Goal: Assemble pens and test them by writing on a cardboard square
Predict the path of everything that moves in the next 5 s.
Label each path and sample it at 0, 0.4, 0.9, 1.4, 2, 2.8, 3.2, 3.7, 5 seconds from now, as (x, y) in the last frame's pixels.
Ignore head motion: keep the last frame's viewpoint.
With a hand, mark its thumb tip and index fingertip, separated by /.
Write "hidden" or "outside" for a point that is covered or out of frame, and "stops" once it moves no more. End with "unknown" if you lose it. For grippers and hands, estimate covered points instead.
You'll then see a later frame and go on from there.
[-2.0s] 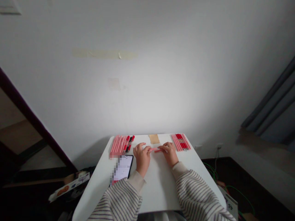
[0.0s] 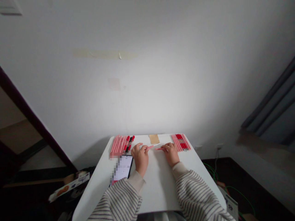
right hand: (163, 148)/(161, 148) (166, 144)/(165, 144) (167, 144)/(165, 143) (164, 145)/(162, 145) (162, 146)/(161, 146) (162, 146)/(160, 147) (162, 146)/(160, 146) (160, 148)/(160, 148) (161, 147)/(160, 146)

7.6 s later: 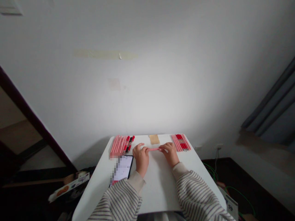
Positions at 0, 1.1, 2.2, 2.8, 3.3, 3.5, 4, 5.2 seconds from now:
pink pen: (154, 149) (155, 149) (158, 148) (165, 150) (169, 149) stops
left hand: (147, 149)/(149, 150) (149, 148)/(149, 150) (153, 151)/(153, 149) (155, 152)/(154, 150) (152, 152)/(152, 150) (152, 152)/(152, 150) (152, 154)/(152, 151) (153, 151)/(152, 144)
right hand: (159, 149)/(159, 148) (160, 147)/(160, 147) (166, 144)/(165, 144) (178, 140)/(171, 142) (180, 141)/(175, 148) (180, 141)/(175, 148) (180, 140)/(174, 147) (176, 141)/(172, 140)

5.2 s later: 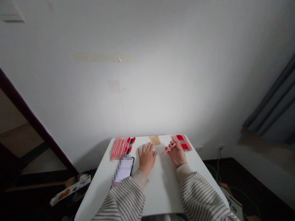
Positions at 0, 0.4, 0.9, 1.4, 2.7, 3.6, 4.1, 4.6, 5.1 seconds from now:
brown cardboard square: (155, 140) (155, 142) (157, 149) (157, 149) (158, 151) stops
left hand: (155, 152)/(154, 145) (154, 152)/(155, 148) (153, 153)/(154, 153) (154, 152)/(154, 152) stops
right hand: (178, 140)/(174, 140) (179, 140)/(175, 140) (169, 143)/(170, 144) (166, 144)/(165, 146) (160, 150)/(161, 150) (161, 151)/(160, 151) (162, 151)/(162, 151) (162, 150)/(162, 151) (167, 144)/(165, 146)

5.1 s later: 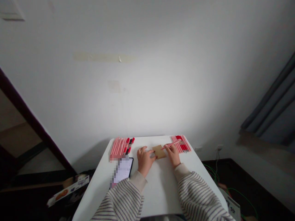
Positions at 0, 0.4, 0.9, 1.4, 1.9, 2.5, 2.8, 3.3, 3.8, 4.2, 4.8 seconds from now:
pink pen: (171, 144) (174, 143) (174, 148) (174, 148) (172, 145) (169, 144) (169, 143) (164, 144) (159, 148) (159, 148) (162, 146)
brown cardboard square: (159, 152) (159, 152) (158, 152) (158, 152) (158, 151) (153, 145) stops
left hand: (155, 156)/(154, 151) (155, 156)/(154, 151) (155, 156)/(154, 151) (155, 156)/(154, 151) (154, 155)/(154, 150) (149, 149)/(150, 144) (149, 149)/(150, 144) (152, 147)/(151, 141) (154, 147)/(154, 145) (154, 147)/(154, 146) (153, 144)/(153, 144)
right hand: (165, 145)/(164, 147) (170, 144)/(168, 141) (184, 143)/(174, 152) (183, 142)/(175, 151) (175, 141)/(169, 142) (168, 145)/(169, 140) (168, 145)/(168, 140) (166, 147)/(163, 143) (164, 149)/(160, 148) (165, 148)/(162, 147) (169, 148)/(166, 147)

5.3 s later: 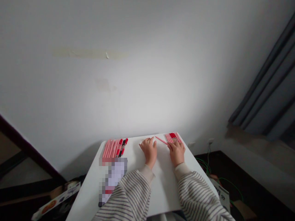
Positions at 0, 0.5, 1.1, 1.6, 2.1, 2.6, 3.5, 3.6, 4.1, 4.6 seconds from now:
pink pen: (162, 141) (168, 142) (168, 140) stops
left hand: (155, 142)/(154, 138) (163, 142)/(163, 140) (164, 142)/(163, 140) (165, 141)/(165, 139) (167, 141)/(165, 139) (166, 142)/(165, 139) (151, 144)/(151, 140) (149, 145)/(149, 141) (147, 150)/(146, 145) (136, 149)/(137, 148)
right hand: (169, 145)/(167, 143) (169, 145)/(169, 145) (169, 147)/(168, 147) (171, 146)/(170, 147) (172, 145)/(171, 147) (172, 145)/(170, 146) (164, 145)/(162, 144) (160, 145)/(159, 143) (156, 150)/(153, 145) (153, 149)/(150, 146)

